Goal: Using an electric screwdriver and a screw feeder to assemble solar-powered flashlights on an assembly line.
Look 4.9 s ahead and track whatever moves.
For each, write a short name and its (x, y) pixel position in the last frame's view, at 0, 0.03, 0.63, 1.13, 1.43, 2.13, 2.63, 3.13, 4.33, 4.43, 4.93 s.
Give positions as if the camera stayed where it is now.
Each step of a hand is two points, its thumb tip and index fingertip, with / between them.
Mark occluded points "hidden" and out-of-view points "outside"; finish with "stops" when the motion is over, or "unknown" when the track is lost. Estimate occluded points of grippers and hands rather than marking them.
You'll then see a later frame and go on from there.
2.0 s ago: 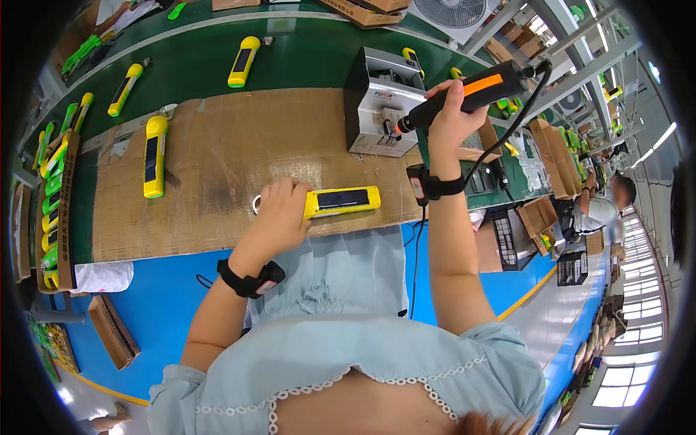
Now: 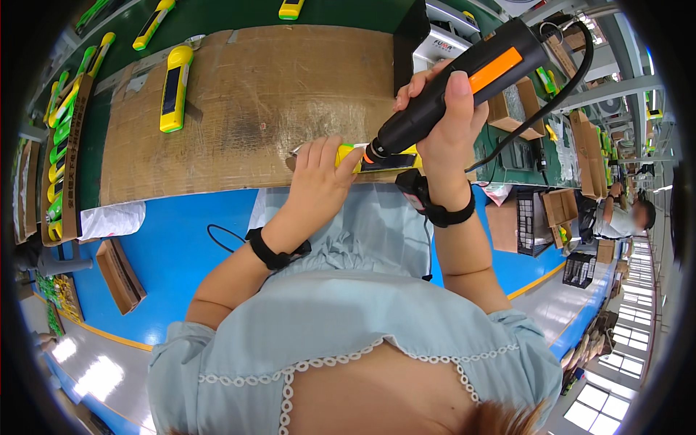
black and orange electric screwdriver: (457, 92) (457, 92) (484, 95) (483, 92) (482, 89) (444, 70) (408, 86) (524, 126) (540, 60) (537, 61) (534, 64)
yellow solar flashlight: (364, 159) (364, 159) (370, 145) (371, 142) (371, 140) (367, 145) (359, 156) (348, 138) (486, 26) stops
yellow solar flashlight: (291, 7) (291, 7) (291, 7) (291, 7) (291, 7) (291, 7) (291, 7) (291, 7) (314, 1) (315, 4) (326, 9)
left hand: (349, 176)/(359, 147) (349, 176)/(358, 149) (359, 143)/(352, 138) (355, 132)/(349, 135) (356, 134)/(351, 134) (355, 166)/(352, 131) (350, 165)/(351, 144) (338, 165)/(326, 136) (313, 34)/(314, 16) (319, 41)/(317, 21) (316, 67)/(332, 45)
right hand: (454, 76)/(431, 70) (453, 75)/(429, 70) (496, 81)/(468, 65) (480, 86)/(464, 70) (471, 85)/(461, 68) (412, 71)/(411, 59) (383, 78)/(389, 72) (545, 136)/(521, 94) (534, 42)/(533, 44) (530, 44)/(530, 46) (526, 46)/(524, 47)

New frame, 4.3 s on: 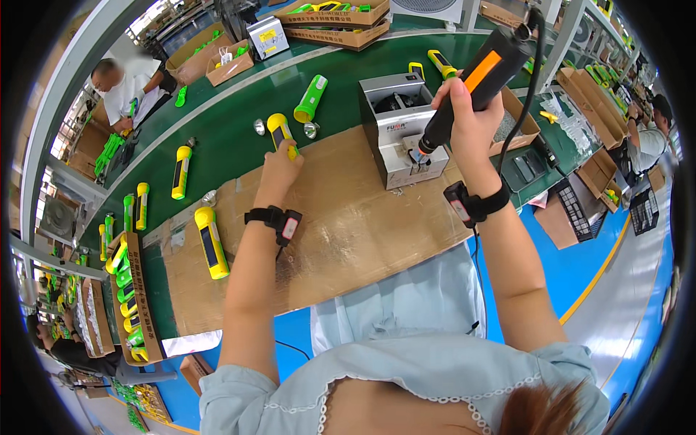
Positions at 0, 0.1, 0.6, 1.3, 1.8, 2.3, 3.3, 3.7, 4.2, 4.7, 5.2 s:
black and orange electric screwdriver: (474, 91) (473, 95) (473, 99) (464, 173) (458, 196) (440, 200) (464, 93) (469, 142) (449, 174) (423, 171) (492, 109)
yellow solar flashlight: (283, 136) (283, 140) (289, 151) (343, 234) (349, 247) (345, 246) (356, 258) (356, 267) (356, 266) (352, 257) (351, 258)
left hand: (300, 157)/(294, 140) (308, 162)/(298, 144) (315, 188)/(318, 163) (382, 246)/(382, 222) (400, 250)/(392, 218) (400, 250)/(394, 214) (400, 250)/(391, 227) (401, 252)/(394, 228) (401, 250)/(393, 226) (401, 249)/(390, 229) (400, 247)/(392, 222)
right hand: (457, 80)/(461, 77) (455, 84)/(460, 81) (453, 90)/(457, 84) (454, 186)/(438, 152) (455, 214)/(442, 176) (424, 225)/(420, 189) (436, 82)/(449, 83) (459, 128)/(448, 121) (432, 187)/(424, 160) (395, 194)/(397, 173) (488, 97)/(480, 86)

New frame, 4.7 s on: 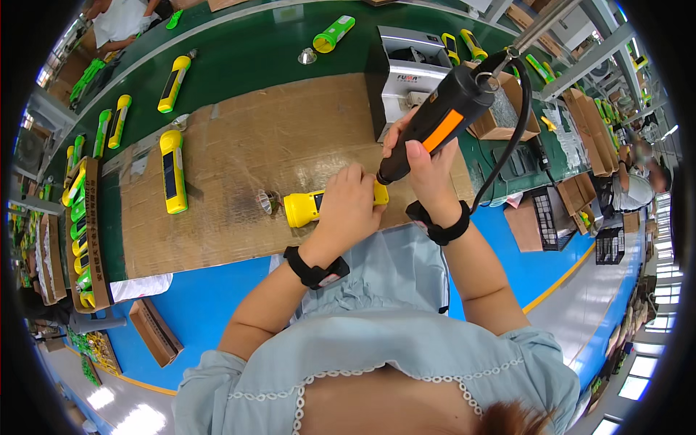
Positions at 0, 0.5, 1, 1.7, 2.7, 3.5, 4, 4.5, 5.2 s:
black and orange electric screwdriver: (435, 123) (521, 84) (473, 65) (437, 158) (445, 157) (477, 85) (431, 142) (425, 131) (425, 129)
yellow solar flashlight: (335, 201) (336, 201) (316, 208) (349, 205) (345, 204) (350, 212) stops
left hand: (380, 206)/(372, 182) (381, 204)/(378, 175) (319, 225)/(308, 194) (362, 214)/(354, 185) (354, 215)/(347, 185) (340, 221)/(342, 187) unknown
right hand: (401, 138)/(403, 119) (523, 71)/(512, 60) (464, 49)/(458, 50) (452, 175)/(419, 116) (500, 176)/(450, 118) (490, 68)/(471, 61) (442, 160)/(413, 103) (429, 143)/(409, 100) (428, 137)/(408, 98)

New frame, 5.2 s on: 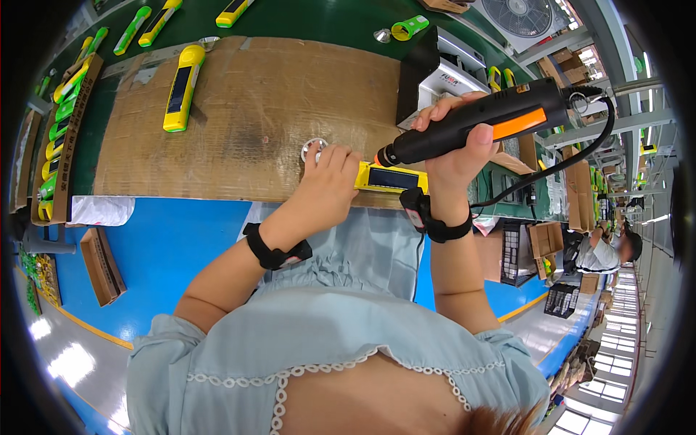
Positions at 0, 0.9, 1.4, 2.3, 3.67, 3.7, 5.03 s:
black and orange electric screwdriver: (474, 123) (447, 106) (532, 157) (536, 106) (492, 143) (492, 142) (527, 135)
yellow solar flashlight: (376, 177) (372, 173) (356, 72) (396, 26) stops
yellow solar flashlight: (183, 88) (183, 88) (183, 88) (334, 154) (383, 139) stops
left hand: (351, 192)/(359, 157) (351, 190)/(361, 153) (346, 111)/(326, 75) (314, 177)/(315, 135) (355, 160)/(371, 131) (355, 160)/(371, 131) (357, 158)/(377, 135)
right hand: (482, 129)/(464, 94) (414, 115)/(416, 100) (542, 167)/(519, 122) (523, 88)/(529, 91) (466, 138)/(474, 123) (460, 136)/(474, 123) (518, 131)/(509, 111)

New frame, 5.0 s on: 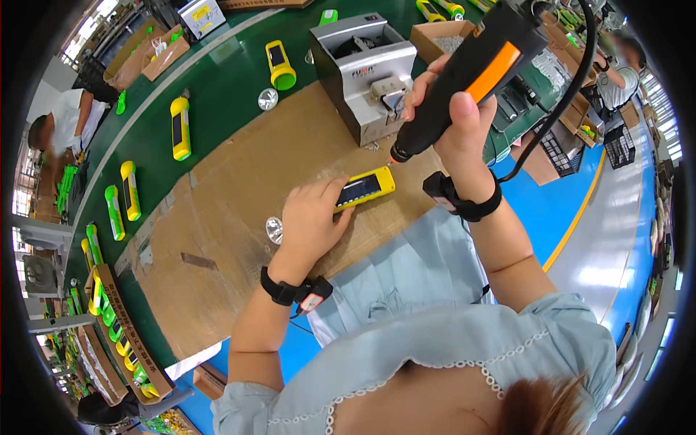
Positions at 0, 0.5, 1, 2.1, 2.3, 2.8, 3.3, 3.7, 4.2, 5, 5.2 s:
black and orange electric screwdriver: (470, 83) (418, 93) (452, 96) (422, 173) (418, 172) (402, 174) (404, 181) (482, 72) (441, 43) (372, 113) (360, 117)
yellow solar flashlight: (348, 195) (349, 199) (348, 202) (350, 207) stops
left hand: (348, 209)/(347, 179) (350, 212)/(347, 183) (349, 216)/(346, 186) (363, 220)/(352, 192) (365, 221)/(354, 195) (365, 220)/(354, 195) (365, 220)/(354, 198) (359, 220)/(351, 192) (344, 225)/(342, 187) (345, 226)/(342, 190) (349, 220)/(342, 189)
right hand: (454, 96)/(433, 69) (399, 107)/(388, 89) (441, 114)/(422, 79) (447, 236)/(405, 130) (455, 244)/(404, 133) (407, 230)/(384, 140) (400, 234)/(377, 151) (517, 59)/(481, 25) (449, 29)/(427, 20) (379, 137)/(353, 95) (365, 147)/(337, 110)

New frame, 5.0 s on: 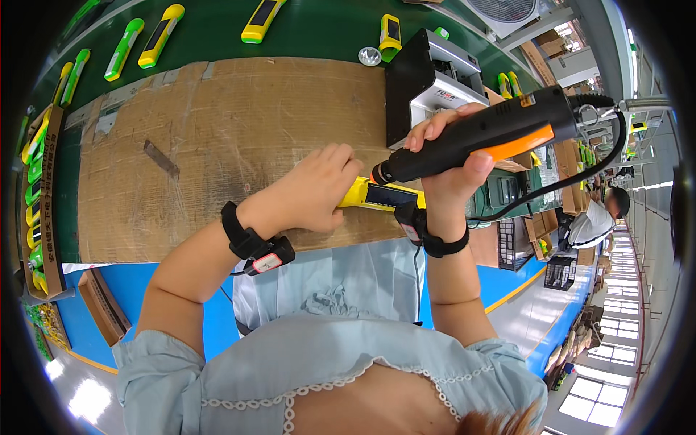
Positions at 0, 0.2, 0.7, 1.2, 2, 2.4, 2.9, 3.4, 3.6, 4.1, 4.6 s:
black and orange electric screwdriver: (476, 136) (467, 131) (470, 129) (524, 160) (547, 148) (542, 123) (534, 168) (529, 177) (528, 176) (530, 203) (507, 197)
yellow solar flashlight: (370, 195) (367, 193) (371, 188) (340, 62) (371, 25) stops
yellow solar flashlight: (262, 18) (262, 18) (262, 18) (262, 18) (201, 41) (265, 143) (322, 157) (322, 157) (319, 169) (360, 199) (362, 201)
yellow solar flashlight: (161, 36) (161, 36) (161, 36) (161, 36) (178, 37) (238, 120) (275, 146) stops
left hand: (337, 204)/(358, 170) (343, 201)/(357, 170) (343, 200)/(349, 172) (345, 87)/(308, 71) (193, 73)/(168, 63) (246, 187)/(211, 164) (319, 69)/(303, 64) (296, 106)/(326, 117) (273, 153)/(310, 150) (339, 207)/(331, 178) (343, 207)/(332, 181)
right hand: (485, 161)/(458, 108) (468, 159)/(439, 108) (467, 163)/(443, 109) (525, 195)/(500, 133) (543, 151)/(537, 127) (534, 112)/(531, 101) (521, 179)/(508, 141) (522, 191)/(504, 152) (525, 187)/(505, 145) (525, 230)/(507, 167) (497, 221)/(484, 166)

